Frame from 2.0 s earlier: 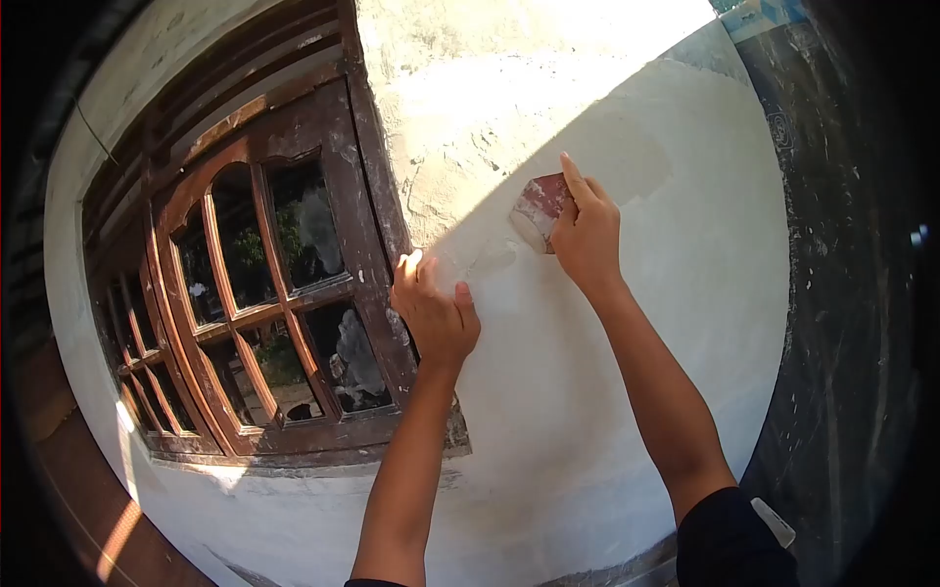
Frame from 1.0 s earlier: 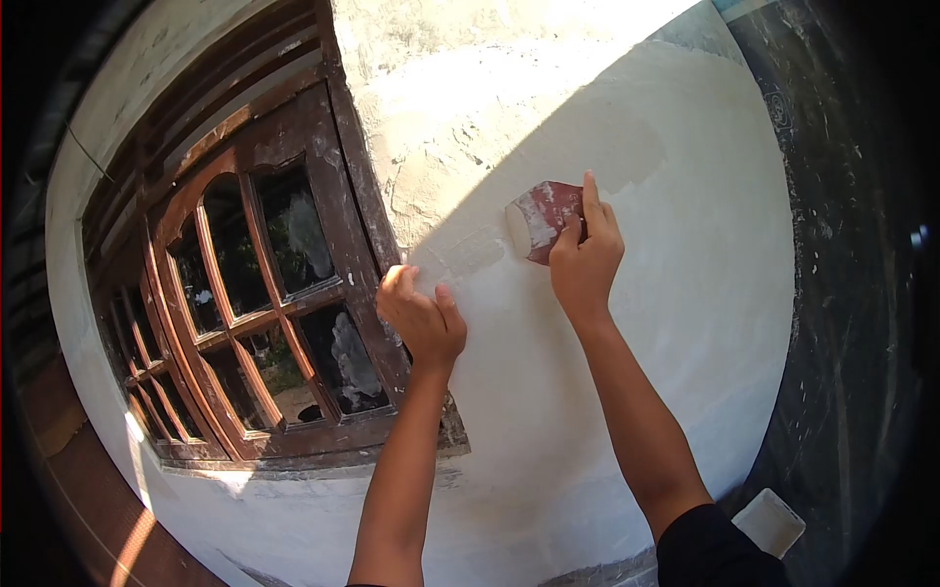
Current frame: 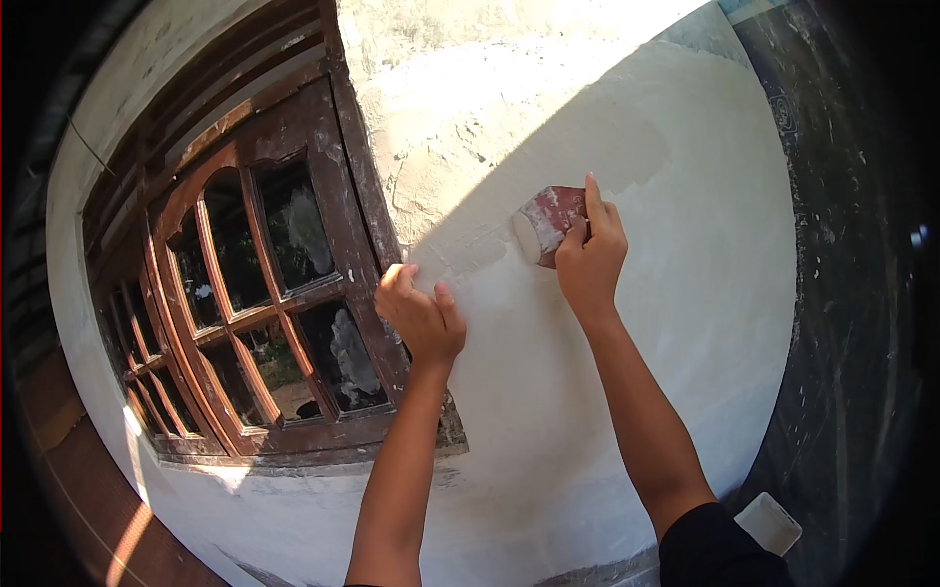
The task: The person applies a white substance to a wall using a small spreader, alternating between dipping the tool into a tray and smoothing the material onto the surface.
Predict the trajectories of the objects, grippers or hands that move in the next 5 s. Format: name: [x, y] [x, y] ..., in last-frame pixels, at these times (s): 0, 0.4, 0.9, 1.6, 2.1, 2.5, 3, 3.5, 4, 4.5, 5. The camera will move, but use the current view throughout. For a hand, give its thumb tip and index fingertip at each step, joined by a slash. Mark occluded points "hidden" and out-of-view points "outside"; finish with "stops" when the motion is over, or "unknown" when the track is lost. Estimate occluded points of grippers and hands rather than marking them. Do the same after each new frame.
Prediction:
red plastic putty spreader: [551, 226] [463, 249] [483, 239] [478, 246] [546, 228] [538, 223] [572, 215] [505, 236] [545, 230] [570, 218] [591, 244]
right hand: [572, 225]/[578, 179] [501, 239]/[501, 191] [511, 232]/[512, 190] [513, 232]/[508, 187] [573, 224]/[579, 182] [564, 217]/[573, 178] [597, 214]/[609, 173] [538, 223]/[527, 181] [571, 224]/[565, 182] [600, 216]/[606, 174] [621, 240]/[627, 201]

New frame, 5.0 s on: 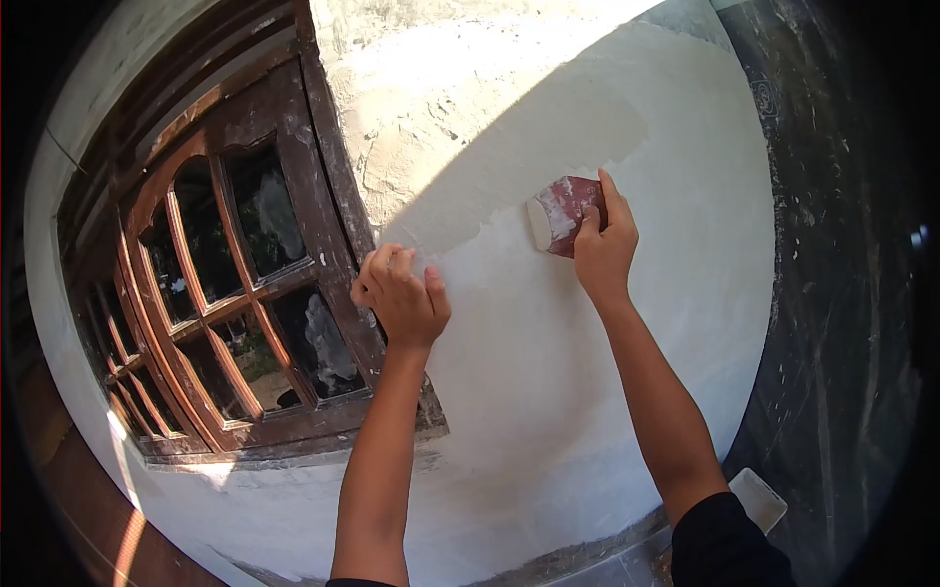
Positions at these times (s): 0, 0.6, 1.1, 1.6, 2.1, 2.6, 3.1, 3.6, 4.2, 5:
red plastic putty spreader: [566, 216] [663, 318] [730, 410] [750, 477] [756, 509] [753, 512] [753, 511] [744, 520] [712, 539] [689, 413]
left hand: [427, 268]/[405, 246] [620, 369]/[624, 349] [699, 443]/[705, 430] [708, 494]/[713, 490] [693, 540]/[688, 524] [697, 545]/[674, 545] [699, 544]/[682, 548] [696, 546]/[677, 550] [683, 540]/[672, 543] [652, 450]/[654, 423]
right hand: [596, 211]/[602, 173] [686, 308]/[684, 287] [744, 403]/[744, 393] [760, 474]/[760, 467] [763, 508]/[761, 501] [760, 512]/[760, 504] [760, 511]/[758, 503] [752, 515]/[748, 510] [720, 531]/[717, 529] [700, 421]/[696, 412]

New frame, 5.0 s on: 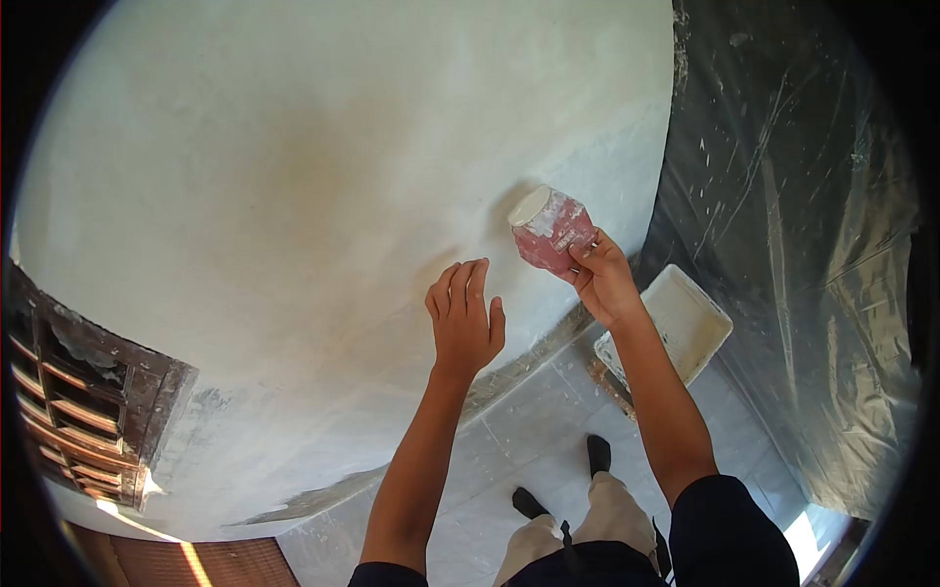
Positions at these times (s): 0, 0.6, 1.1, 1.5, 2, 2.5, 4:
red plastic putty spreader: [551, 230] [305, 113] [88, 105] [53, 179] [88, 180] hidden hidden
left hand: [494, 301]/[482, 262] [238, 259]/[191, 215] unknown
right hand: [572, 243]/[565, 226] [336, 121]/[328, 95] [103, 124]/[103, 90] [84, 192]/[49, 180] [111, 222]/[85, 199] unknown

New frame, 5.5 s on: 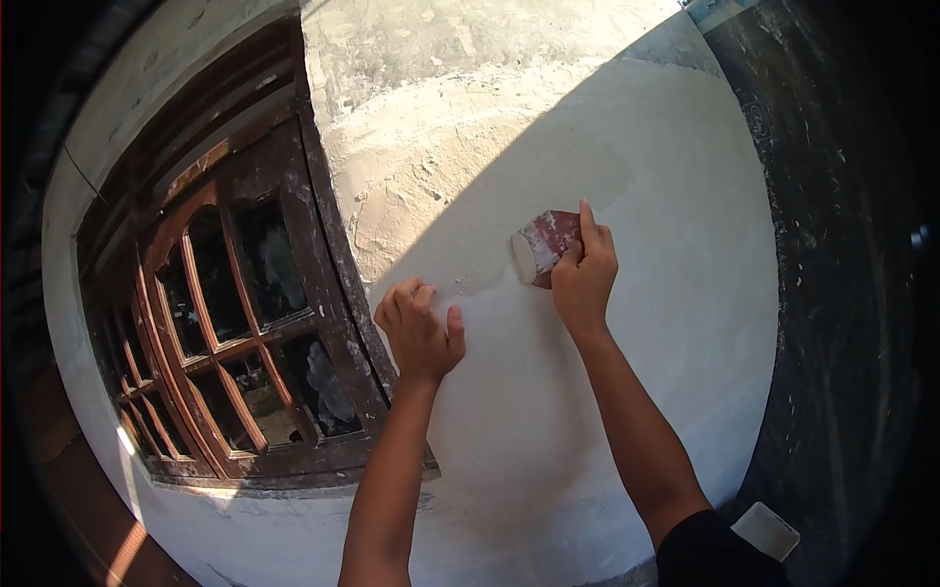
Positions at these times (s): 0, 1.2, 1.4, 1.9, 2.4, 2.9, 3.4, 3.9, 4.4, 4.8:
red plastic putty spreader: [548, 248] [534, 252] [539, 251] [502, 261] [548, 241] [513, 252] [527, 248] [608, 284] [698, 389] [756, 453]
right hand: [573, 247]/[581, 204] [561, 251]/[573, 210] [551, 251]/[555, 211] [534, 252]/[524, 210] [573, 239]/[584, 200] [535, 245]/[526, 206] [556, 243]/[557, 200] [632, 278]/[639, 247] [715, 384]/[716, 369] [771, 445]/[772, 434]

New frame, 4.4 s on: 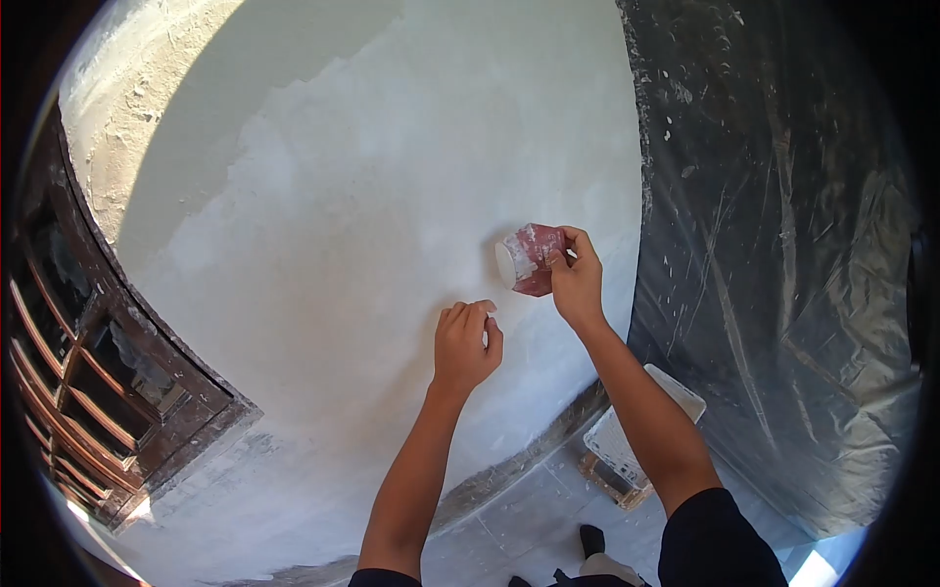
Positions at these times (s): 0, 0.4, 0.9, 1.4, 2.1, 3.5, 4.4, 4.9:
red plastic putty spreader: [532, 258] [631, 323] [664, 388] [669, 409] [669, 413] [641, 438] [554, 322] [466, 224]
left hand: [486, 321]/[490, 311] [575, 372]/[582, 355] [606, 425]/[606, 404] [609, 454]/[593, 433] [609, 457]/[605, 461] [602, 452]/[589, 456] [499, 363]/[504, 331] [376, 311]/[363, 274]
right hand: [553, 250]/[554, 233] [648, 316]/[649, 303] [674, 384]/[671, 376] [677, 407]/[674, 398] [678, 411]/[675, 401] [646, 429]/[642, 424] [572, 330]/[564, 322] [489, 244]/[491, 241]

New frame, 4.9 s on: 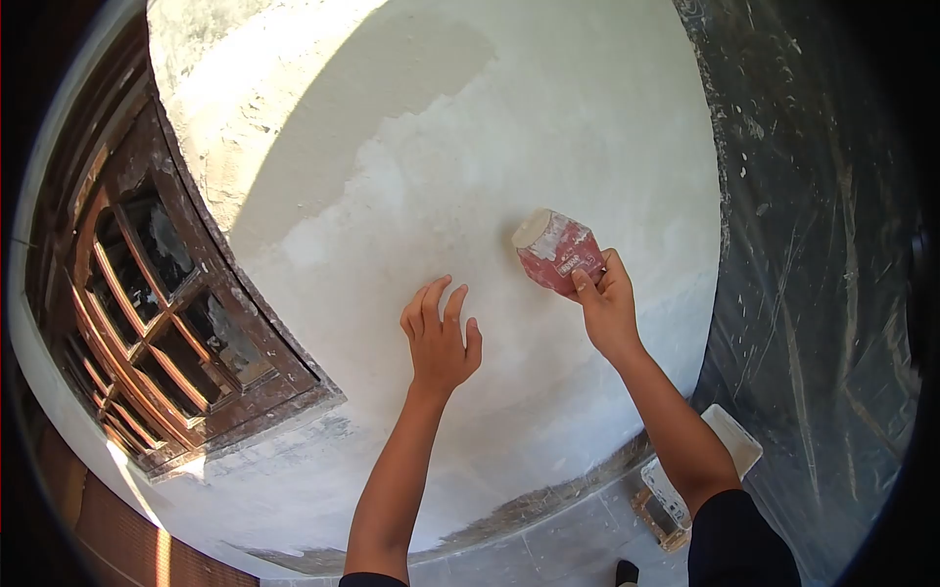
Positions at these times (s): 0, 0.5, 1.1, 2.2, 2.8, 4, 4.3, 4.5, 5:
red plastic putty spreader: [557, 252] [395, 169] [382, 193] [383, 89] [396, 96] [389, 109] [423, 87] [419, 102] [383, 142]
left hand: [470, 322]/[464, 288] [346, 239]/[327, 204] [341, 244]/[312, 224] [349, 223]/[323, 200] stops
right hand: [575, 272]/[577, 269] [442, 201]/[426, 170] [390, 238]/[374, 210] [407, 83]/[373, 38] [421, 91]/[405, 42] [425, 100]/[408, 53] [450, 88]/[441, 40] [443, 99]/[436, 53] [413, 135]/[406, 85]

